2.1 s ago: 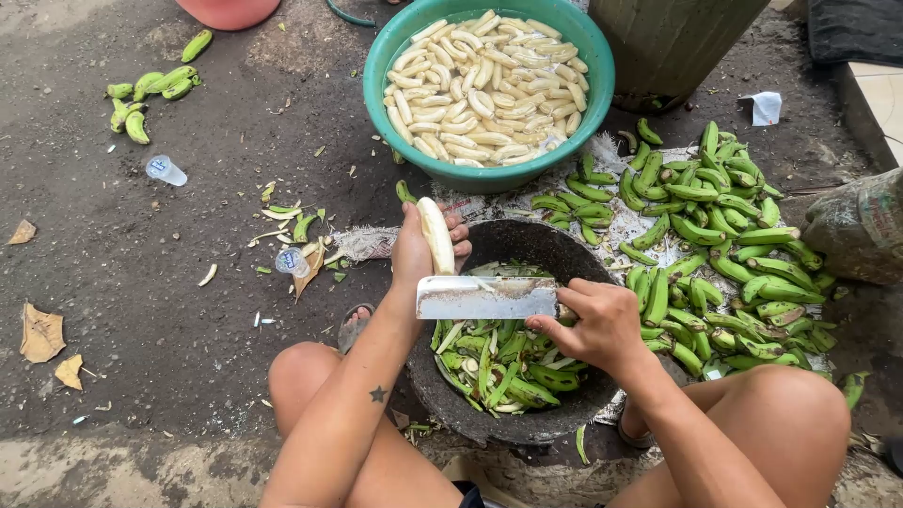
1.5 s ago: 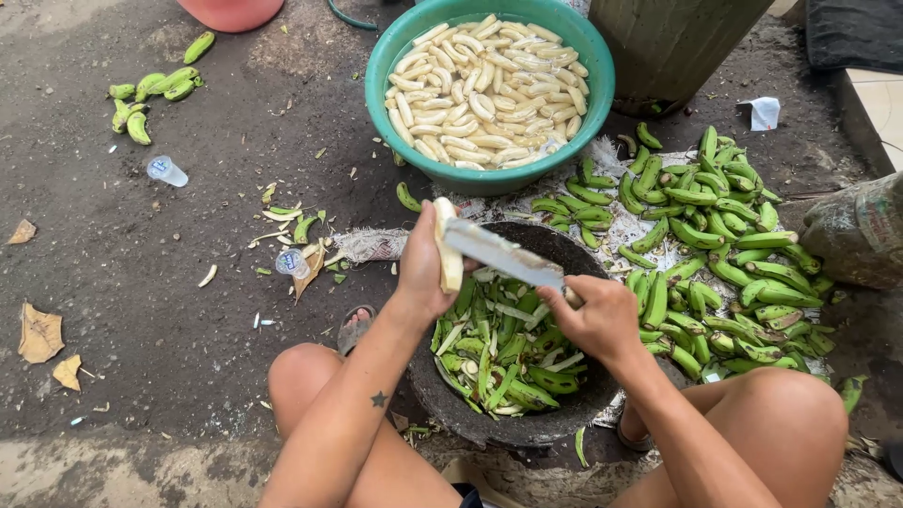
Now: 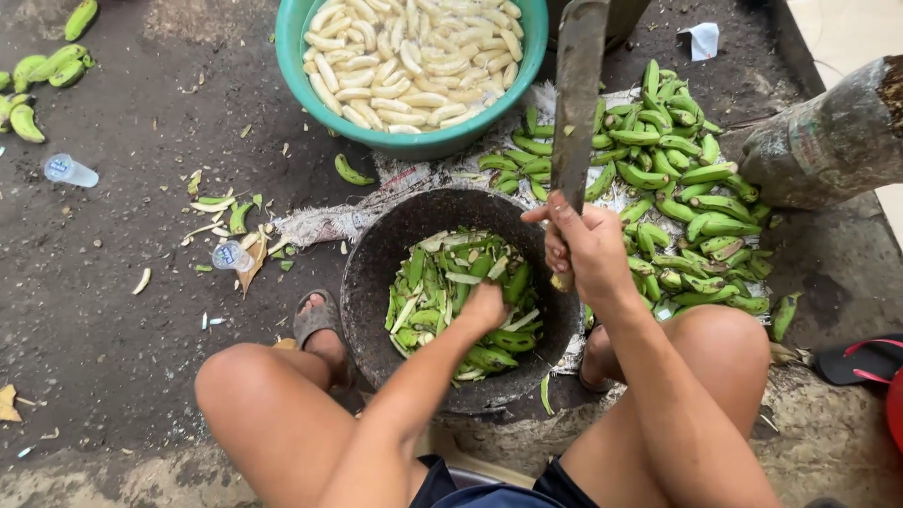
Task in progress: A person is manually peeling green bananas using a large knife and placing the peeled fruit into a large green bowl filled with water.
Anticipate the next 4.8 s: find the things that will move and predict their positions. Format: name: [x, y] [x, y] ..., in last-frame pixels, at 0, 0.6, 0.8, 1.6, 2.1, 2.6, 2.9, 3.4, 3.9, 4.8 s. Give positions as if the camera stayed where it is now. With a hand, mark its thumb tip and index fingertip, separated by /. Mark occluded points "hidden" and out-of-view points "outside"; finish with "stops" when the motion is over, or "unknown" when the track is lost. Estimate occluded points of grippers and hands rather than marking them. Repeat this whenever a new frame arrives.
large knife: [576, 127] [576, 170] [549, 169] [470, 271] [452, 275] [472, 260] [487, 219] [556, 161] [468, 253] [464, 267]
large green banana: [516, 284] [508, 265] [499, 251] [458, 249] [454, 275] [469, 272] [431, 254] [483, 273] [474, 263] [454, 272]
left hand: [508, 315]/[497, 301] [517, 294]/[505, 251] [510, 245]/[514, 232] [464, 272]/[469, 223] [486, 303]/[472, 271] [491, 284]/[488, 300] [385, 216]/[408, 209] [474, 289]/[488, 238] [453, 255]/[457, 221] [483, 290]/[471, 263]
right hand: [557, 196]/[527, 216] [553, 228]/[526, 248] [526, 222]/[523, 267] [500, 290]/[539, 307] [485, 290]/[527, 307] [503, 275]/[537, 296] [470, 299]/[468, 267] [510, 234]/[509, 268] [505, 277]/[537, 307] [493, 282]/[535, 294]

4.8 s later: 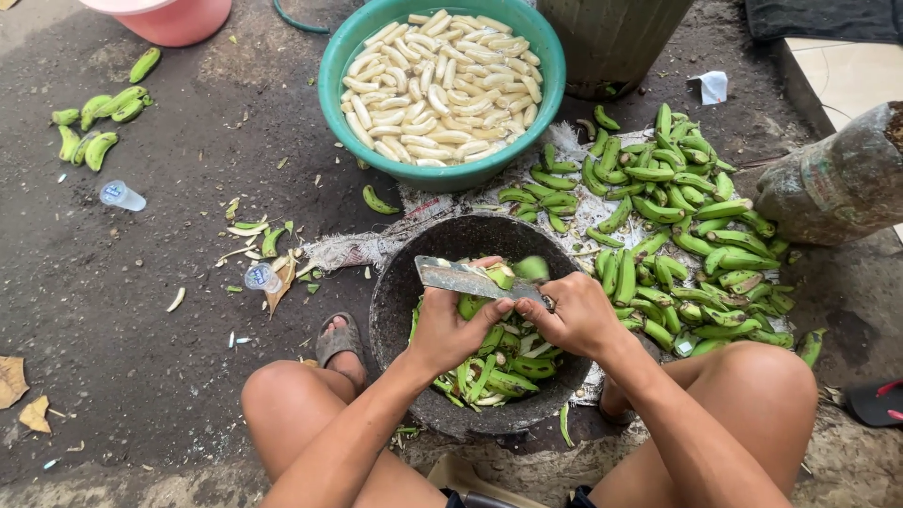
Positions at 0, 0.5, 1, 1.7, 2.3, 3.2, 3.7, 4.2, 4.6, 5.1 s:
large green banana: [483, 289] [485, 282] [440, 260] [419, 262] [414, 249] [433, 252] [414, 260] [426, 262] stops
left hand: [511, 305]/[499, 280] [503, 300]/[495, 260] [449, 249]/[435, 223] [435, 257]/[421, 232] [400, 236]/[399, 214] [407, 237]/[423, 219] [426, 257]/[419, 232] [425, 253]/[431, 234] [404, 241]/[415, 225] [397, 242]/[411, 224]
right hand: [518, 301]/[558, 315] [523, 298]/[556, 313] [539, 295]/[508, 348] [514, 311]/[500, 360] [518, 309]/[519, 352] [532, 300]/[500, 351] [513, 321]/[495, 360] [523, 299]/[514, 349] [515, 299]/[534, 342] [523, 297]/[509, 342]

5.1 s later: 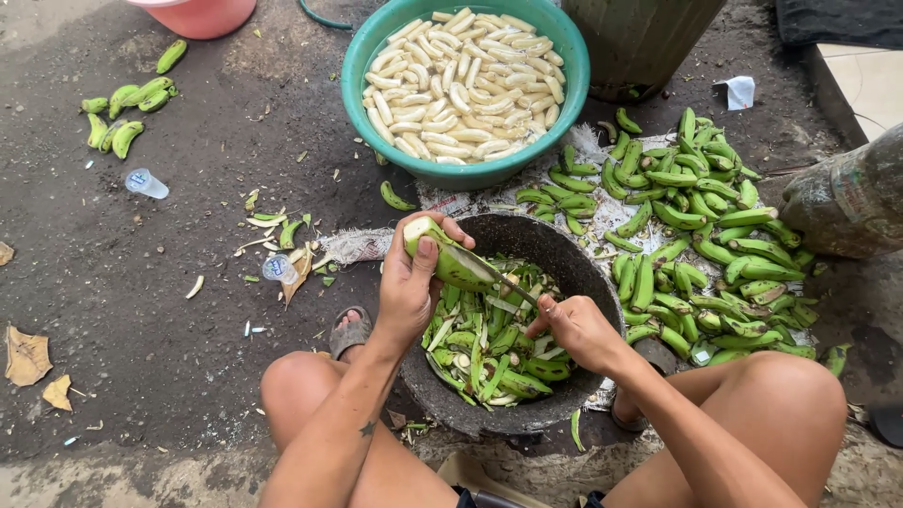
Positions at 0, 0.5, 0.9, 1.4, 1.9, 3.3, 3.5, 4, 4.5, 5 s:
large knife: [509, 284] [515, 283] [516, 284] [523, 282] [537, 263] [508, 290] [530, 280] [524, 296] [523, 299] [523, 305]
large green banana: [449, 257] [458, 257] [454, 256] [462, 255] [452, 252] [416, 233] [408, 239] [454, 277] [456, 277] [458, 284]
left hand: [424, 236]/[438, 219] [436, 238]/[449, 222] [436, 233]/[451, 218] [432, 231]/[450, 214] [448, 227]/[457, 208] [375, 215]/[410, 189] [359, 210]/[406, 192] [424, 235]/[476, 238] [431, 233]/[479, 233] [441, 236]/[491, 249]
right hand: [544, 297]/[528, 342] [546, 294]/[543, 336] [554, 304]/[544, 351] [556, 292]/[533, 341] [571, 282]/[540, 345] [544, 313]/[550, 367] [569, 299]/[548, 365] [570, 307]/[530, 398] [556, 313]/[531, 405] [563, 311]/[533, 394]

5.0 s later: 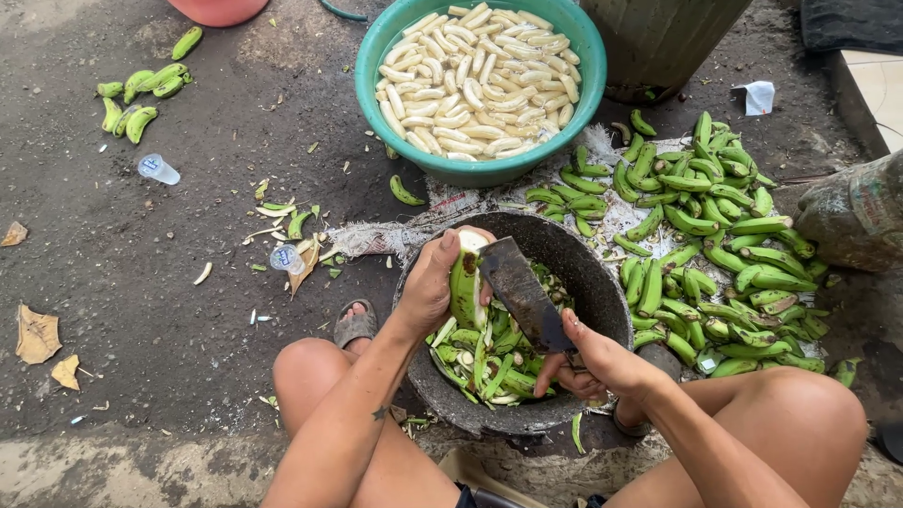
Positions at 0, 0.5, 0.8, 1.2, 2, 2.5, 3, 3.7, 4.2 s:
large knife: [531, 303] [531, 309] [526, 325] [520, 322] [515, 314] [543, 261] [521, 283] [514, 287] [504, 285]
large green banana: [467, 279] [465, 284] [464, 280] [463, 271] [462, 257] [478, 244] [464, 233] [462, 244] [442, 226]
left hand: [452, 231]/[502, 246] [467, 228]/[501, 245] [475, 229]/[501, 255] [450, 208]/[492, 236] [430, 198]/[475, 214] [442, 209]/[465, 205] [487, 237]/[476, 206] [483, 244]/[468, 219] [426, 215]/[439, 198]
right hand: [571, 311]/[537, 394] [569, 317]/[556, 402] [561, 322]/[554, 409] [553, 324]/[542, 418] [546, 315]/[530, 422] [578, 286]/[527, 337] [556, 303]/[522, 351] [549, 313]/[512, 365] [544, 314]/[522, 360]

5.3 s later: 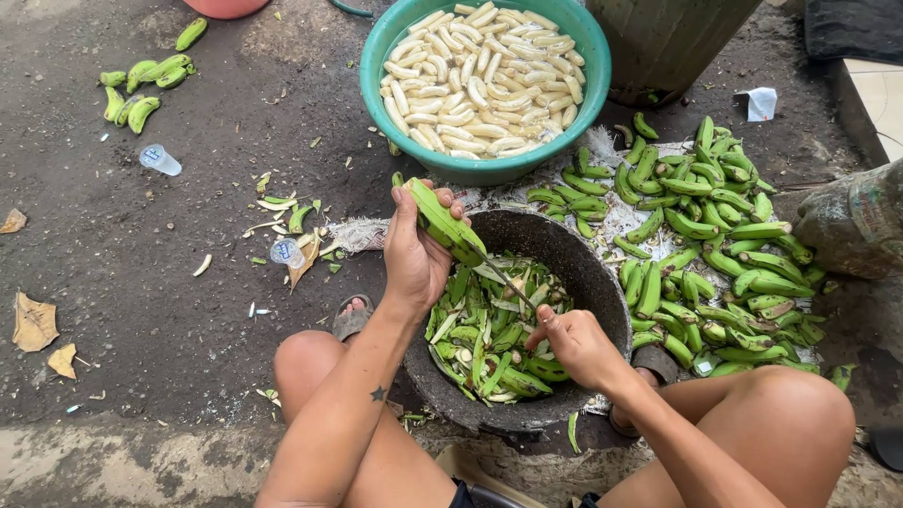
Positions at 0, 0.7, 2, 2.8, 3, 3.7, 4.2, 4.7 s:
large knife: [511, 285] [513, 278] [522, 222] [543, 223] [557, 189] [511, 271] [494, 295] [519, 277]
large green banana: [444, 222] [445, 223] [513, 272] [512, 278] [516, 277] [457, 231] [420, 224] [440, 225]
left hand: [395, 188]/[428, 186] [391, 194]/[425, 189] [487, 230]/[529, 260] [503, 232]/[508, 294] [508, 229]/[512, 293] [431, 209]/[470, 212] [362, 199]/[420, 197] [392, 193]/[456, 196]
right hand: [542, 310]/[529, 358] [548, 301]/[518, 354] [522, 280]/[534, 300] [528, 263]/[529, 253] [543, 257]/[541, 247] [550, 299]/[517, 339] [529, 323]/[510, 367] [558, 308]/[534, 349]

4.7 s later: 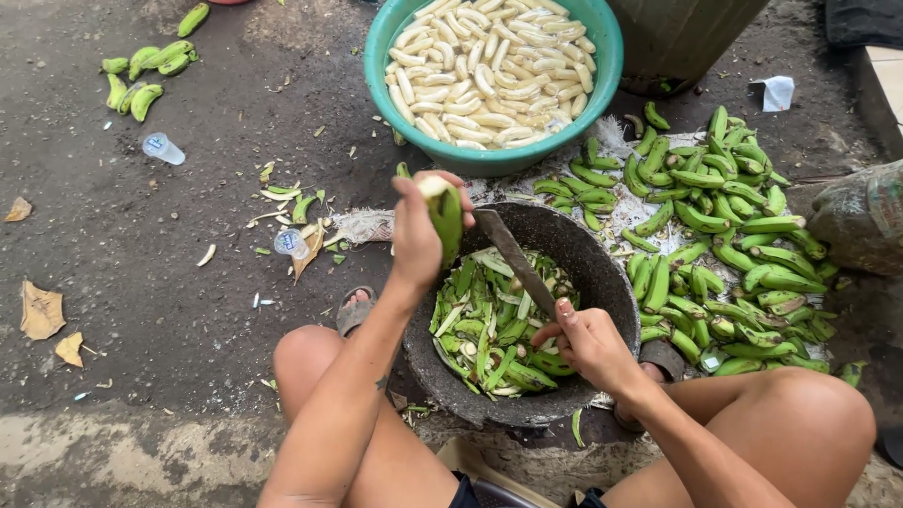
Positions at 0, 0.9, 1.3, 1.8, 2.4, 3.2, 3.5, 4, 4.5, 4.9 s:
large knife: [523, 271] [487, 311] [518, 264] [497, 293] [545, 220] [563, 218] [516, 255] [513, 267] [507, 268] [621, 188]
large green banana: [443, 217] [419, 205] [471, 226] [436, 210] [509, 263] [469, 243] [454, 225] [450, 228] [456, 224] [518, 262]
left hand: [394, 183]/[460, 188] [345, 190]/[417, 162] [435, 194]/[489, 194] [384, 190]/[443, 175] [482, 218]/[510, 229] [438, 194]/[474, 198] [459, 216]/[450, 178] [469, 228]/[462, 201] [456, 221]/[457, 188] [513, 239]/[532, 238]
right hand: [563, 302]/[537, 343] [526, 338]/[525, 386] [556, 295]/[531, 337] [534, 321]/[518, 371] [519, 310]/[527, 280] [558, 273]/[551, 283] [555, 288]/[565, 349] [547, 303]/[525, 331] [541, 303]/[501, 334] [545, 261]/[552, 229]

